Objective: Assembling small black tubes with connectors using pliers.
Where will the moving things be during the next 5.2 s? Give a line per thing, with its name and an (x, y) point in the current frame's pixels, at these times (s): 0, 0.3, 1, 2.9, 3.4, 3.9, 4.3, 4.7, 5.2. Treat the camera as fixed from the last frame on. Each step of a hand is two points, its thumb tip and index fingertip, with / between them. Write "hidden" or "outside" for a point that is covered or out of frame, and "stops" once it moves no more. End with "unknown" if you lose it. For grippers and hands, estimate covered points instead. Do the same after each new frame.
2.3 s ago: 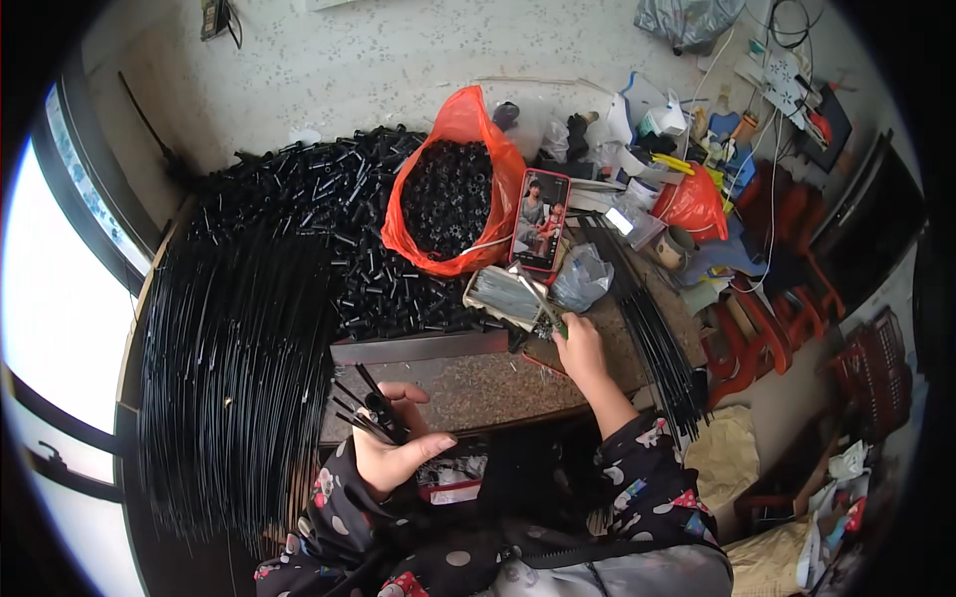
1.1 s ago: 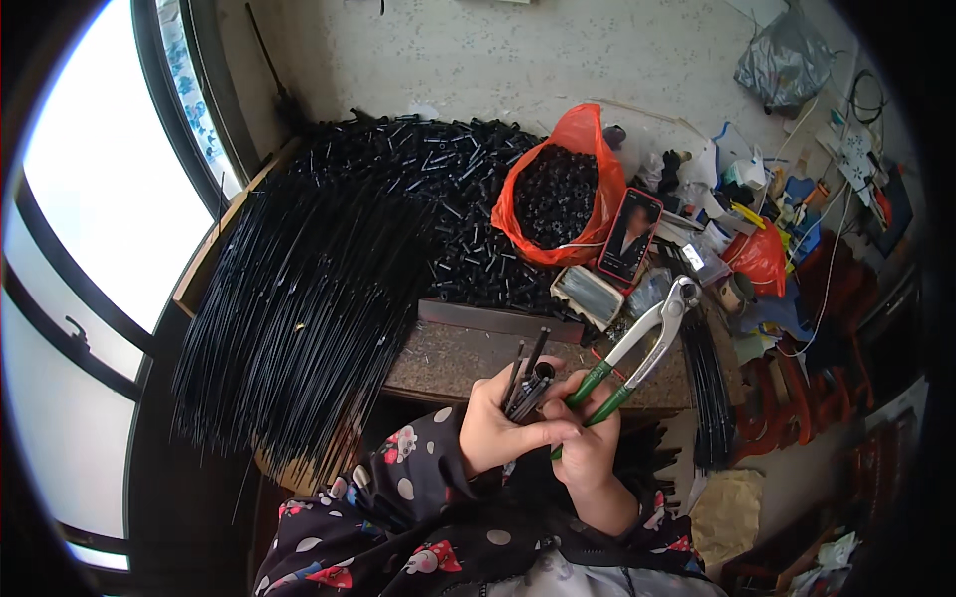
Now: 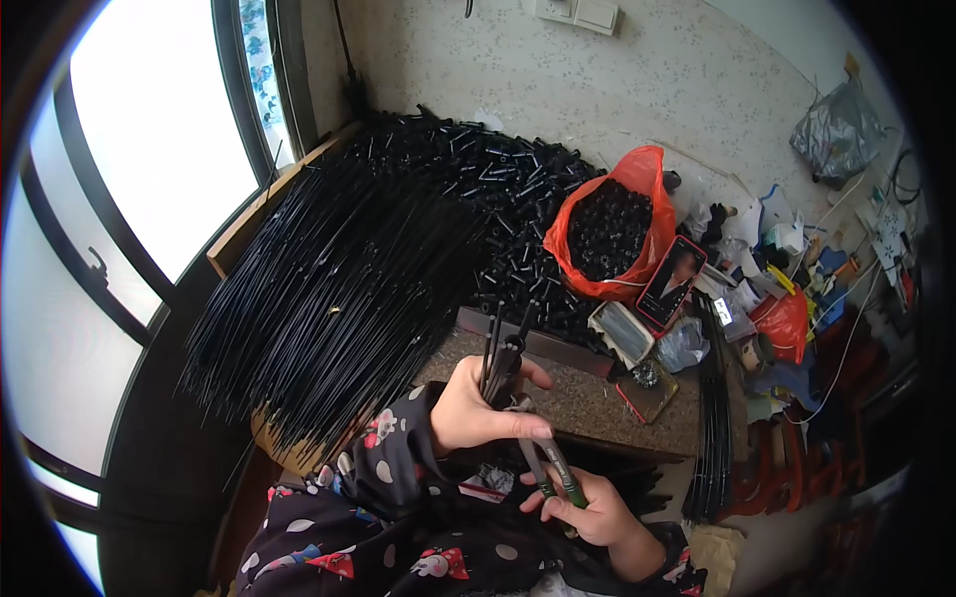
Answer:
green-handled pliers: (545, 458) (555, 472) (563, 458) (600, 402) stops
black umbrella rib assembly with tube: (502, 367) (516, 392) (501, 380) (586, 442) (630, 402) (627, 395) (570, 401) (533, 460) (538, 456)
small black ring connector: hidden hidden hidden hidden hidden hidden (591, 374) (554, 422) (564, 436)
left hand: (550, 435)/(548, 385) (557, 441)/(544, 409) (559, 426)/(535, 400) (566, 438)/(567, 421) (594, 280)/(594, 276) (583, 246)/(580, 238) (574, 367)/(593, 361) (540, 424)/(550, 411) (548, 429)/(559, 427)
right hand: (550, 498)/(535, 466) (566, 513)/(543, 474) (557, 491)/(562, 450) (605, 446)/(603, 432) (662, 376)/(657, 375) (658, 378)/(652, 370) (594, 410)/(592, 399) (566, 443)/(572, 424) (572, 445)/(579, 427)

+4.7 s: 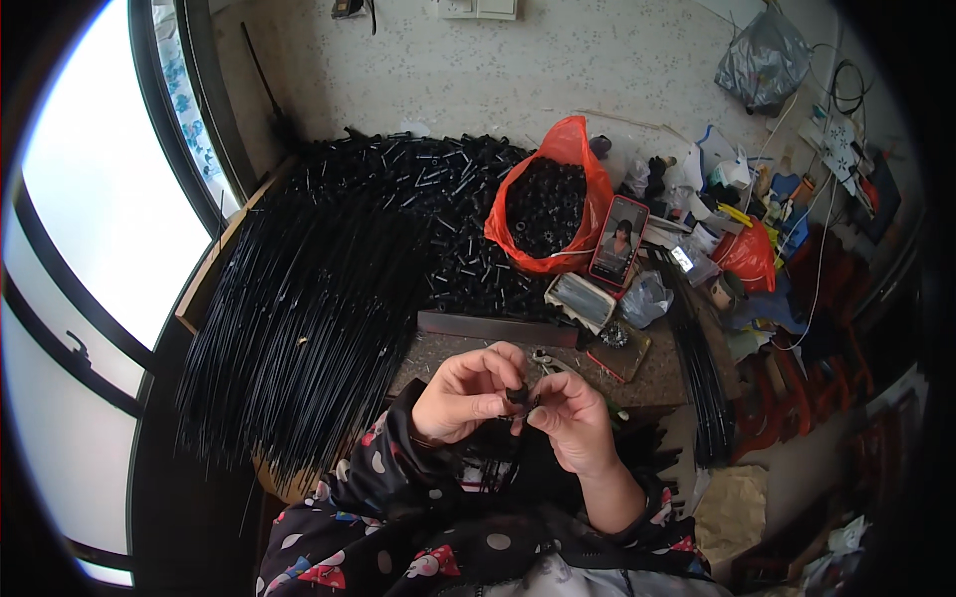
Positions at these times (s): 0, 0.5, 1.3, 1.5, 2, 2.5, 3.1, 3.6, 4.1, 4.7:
green-handled pliers: (565, 372) (565, 372) (565, 372) (565, 372) (565, 372) (565, 372) (565, 372) (565, 372) (565, 372) (524, 411)
black umbrella rib assembly with tube: (505, 436) (510, 431) (544, 392) (542, 396) (523, 431) (513, 406) (504, 419) (512, 406) (489, 419) (441, 385)
small black ring connector: (517, 396) (530, 407) (551, 375) (549, 381) (525, 418) (511, 396) (508, 398) (511, 380) (484, 411) (443, 379)
left hand: (500, 400)/(508, 385) (512, 403)/(522, 399) (532, 386)/(531, 376) (537, 397)/(532, 377) (515, 426)/(547, 418) (518, 409)/(524, 405) (495, 395)/(518, 404) (504, 383)/(524, 392) (517, 421)/(510, 427) (423, 348)/(463, 340)
right hand: (534, 414)/(537, 394) (541, 414)/(545, 396) (551, 392)/(550, 365) (551, 392)/(552, 368) (526, 436)/(537, 373) (534, 416)/(547, 380) (532, 414)/(545, 390) (534, 402)/(539, 391) (591, 423)/(593, 394) (563, 455)/(576, 443)

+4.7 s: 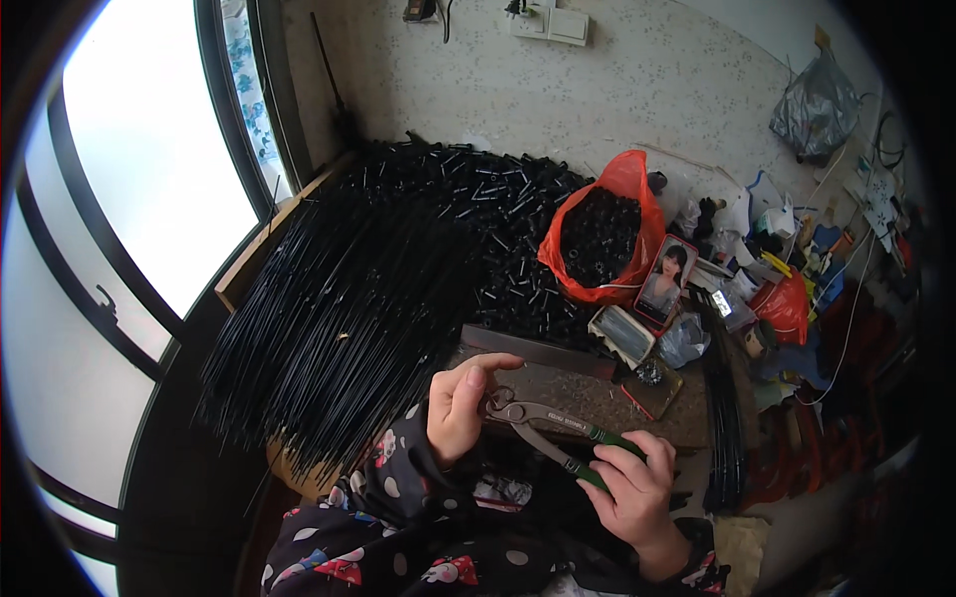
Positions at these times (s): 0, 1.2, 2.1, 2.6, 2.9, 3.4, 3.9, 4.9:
green-handled pliers: (560, 437) (551, 474) (549, 464) (646, 346) (620, 350) (622, 345) (652, 338) (678, 384)
black umbrella rib assembly with tube: (487, 403) (502, 410) (522, 411) (530, 406) (521, 399) (517, 414) (526, 427) (571, 424)
small black ring connector: (490, 397) (501, 402) (520, 406) (530, 403) (520, 397) (516, 412) (525, 424) (571, 421)
left hand: (476, 365)/(513, 361) (543, 462)/(538, 388) (560, 417)/(554, 397) (569, 417)/(563, 377) (562, 411)/(555, 376) (559, 422)/(554, 393) (568, 437)/(564, 412) (613, 443)/(598, 374)
right hand: (590, 485)/(605, 475) (558, 521)/(544, 520) (539, 511)/(533, 505) (650, 378)/(659, 367) (647, 376)/(645, 367) (646, 374)/(646, 365) (651, 369)/(660, 362) (596, 424)/(612, 412)

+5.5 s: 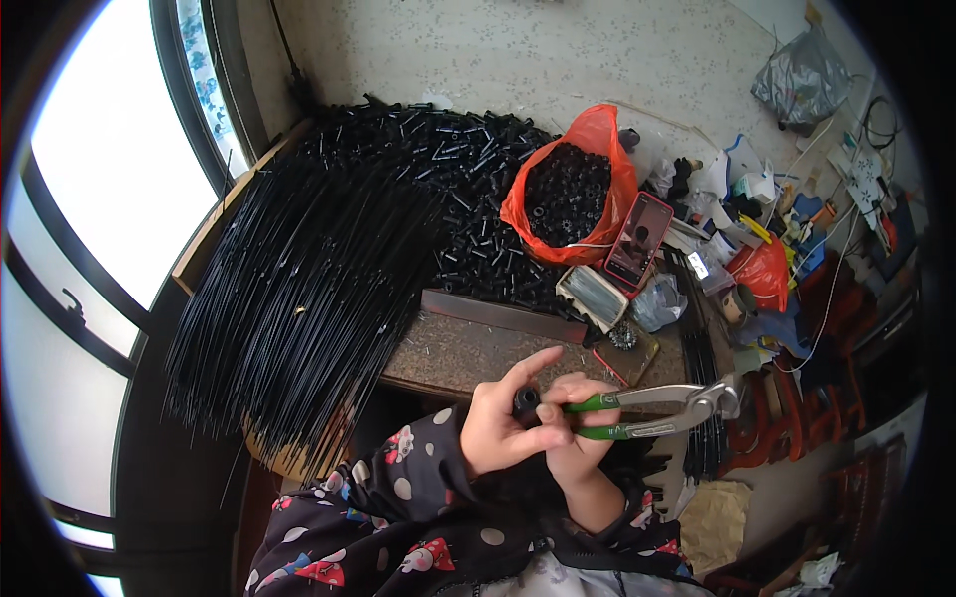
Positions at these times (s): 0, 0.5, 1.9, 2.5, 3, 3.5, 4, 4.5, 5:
green-handled pliers: (654, 410) (521, 428) (549, 374) (567, 377) stops
black umbrella rib assembly with tube: (527, 404) (463, 370) (451, 389) (631, 364) (695, 349) hidden hidden hidden hidden
small black ring connector: (527, 400) (461, 366) (449, 386) (618, 328) hidden hidden hidden hidden hidden
bunch of thin black umbrella ribs: hidden hidden hidden hidden hidden hidden (230, 215) (241, 142) (437, 144)
left hand: (569, 442)/(552, 345) (518, 407)/(514, 351) (486, 388)/(496, 364) (411, 295)/(426, 217) (248, 271)/(238, 263) (238, 255)/(235, 255) (237, 241)/(228, 243) (249, 164)/(235, 173) (457, 166)/(460, 174)
right hand: (537, 407)/(571, 393) (532, 473)/(518, 453) (553, 397)/(576, 389) (626, 396)/(645, 361) (709, 375)/(720, 374) (630, 368)/(638, 355) (546, 402)/(546, 384) (572, 398)/(566, 388) (583, 398)/(579, 390)

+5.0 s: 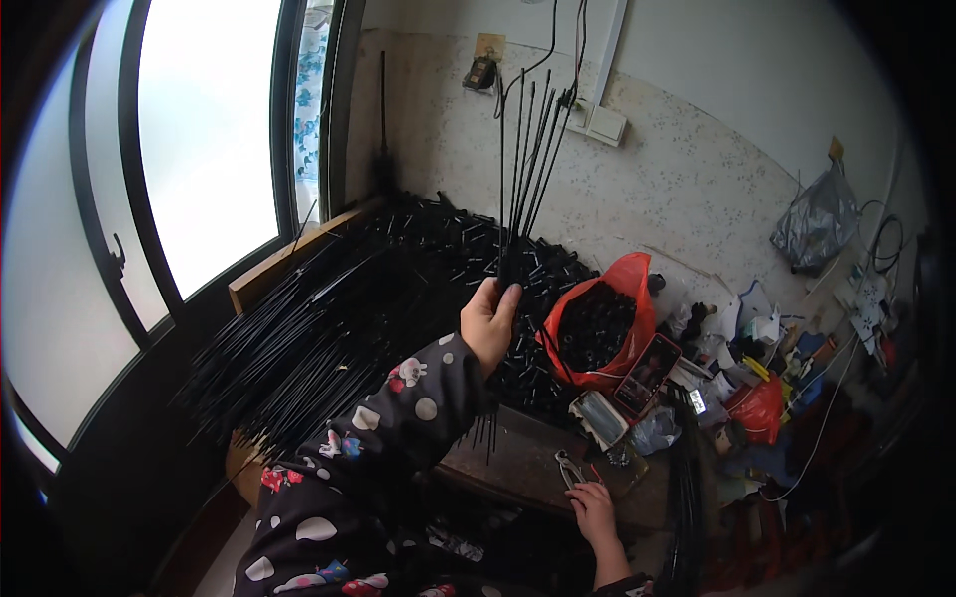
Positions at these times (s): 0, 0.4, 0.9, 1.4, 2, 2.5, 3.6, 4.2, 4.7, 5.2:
bunch of thin black umbrella ribs: (508, 266) (565, 353) (454, 331) (528, 365) (538, 450) (514, 448) (523, 440) (544, 431) (541, 419) (534, 429)
short thin metal wire: hidden hidden hidden hidden hidden hidden hidden hidden (569, 433) (569, 460)
left hand: (520, 289)/(519, 294) (575, 376)/(587, 376) (471, 326)/(492, 347) (541, 377)/(553, 386) (506, 513)/(524, 505) (490, 509)/(529, 474) (508, 504)/(532, 488) (531, 486)/(547, 480) (544, 453)/(554, 446) (555, 469)/(563, 460)
right hand: (574, 502)/(571, 494) (523, 475)/(536, 451) (566, 463)/(556, 465) (516, 476)/(533, 450) (571, 395)/(537, 403) (602, 445)/(543, 447) (523, 482)/(529, 450) (592, 421)/(594, 420) (581, 434)/(578, 427) (583, 476)/(581, 461)

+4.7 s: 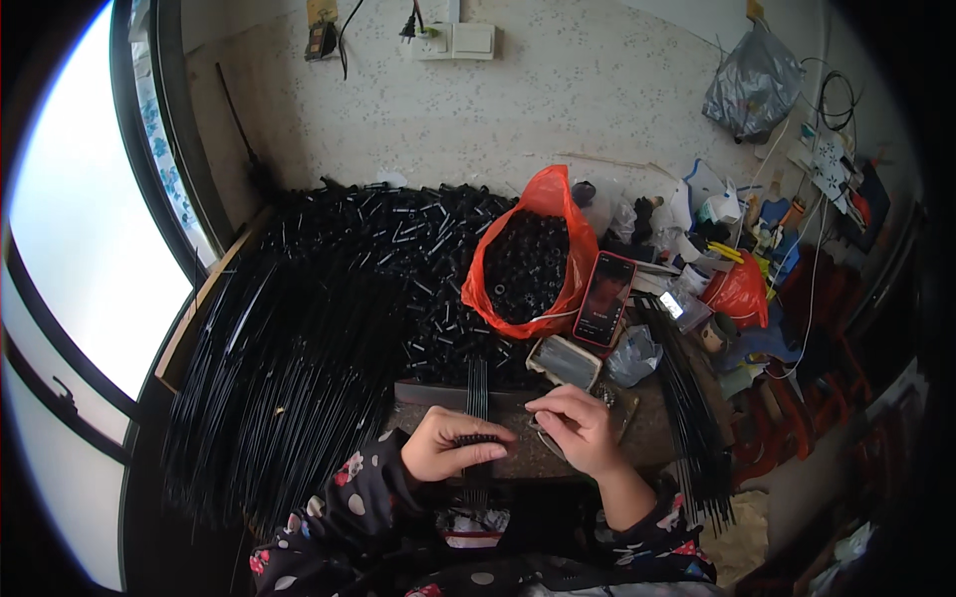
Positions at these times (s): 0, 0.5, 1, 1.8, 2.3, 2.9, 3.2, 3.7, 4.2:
bunch of thin black umbrella ribs: (478, 422) (471, 440) (464, 438) (468, 433) (465, 443) (477, 445) (466, 450) stops
short thin metal wire: (526, 413) (529, 457) (559, 366) (525, 451) (511, 469) hidden hidden hidden hidden
short thin metal wire: hidden hidden hidden hidden hidden hidden hidden (491, 393) (506, 466)
left hand: (499, 454)/(510, 440) (517, 472)/(524, 457) (509, 471)/(517, 456) (512, 467)/(520, 452) (524, 491)/(531, 470) (470, 496)/(489, 446) (457, 508)/(478, 461) (464, 515)/(478, 460) (461, 507)/(477, 460)
right hand: (541, 409)/(534, 404) (553, 468)/(543, 457) (569, 377)/(571, 370) (550, 466)/(538, 449) (530, 476)/(518, 460) (506, 468)/(496, 469) (565, 371)/(567, 369) (508, 395)/(500, 391) (520, 484)/(515, 468)

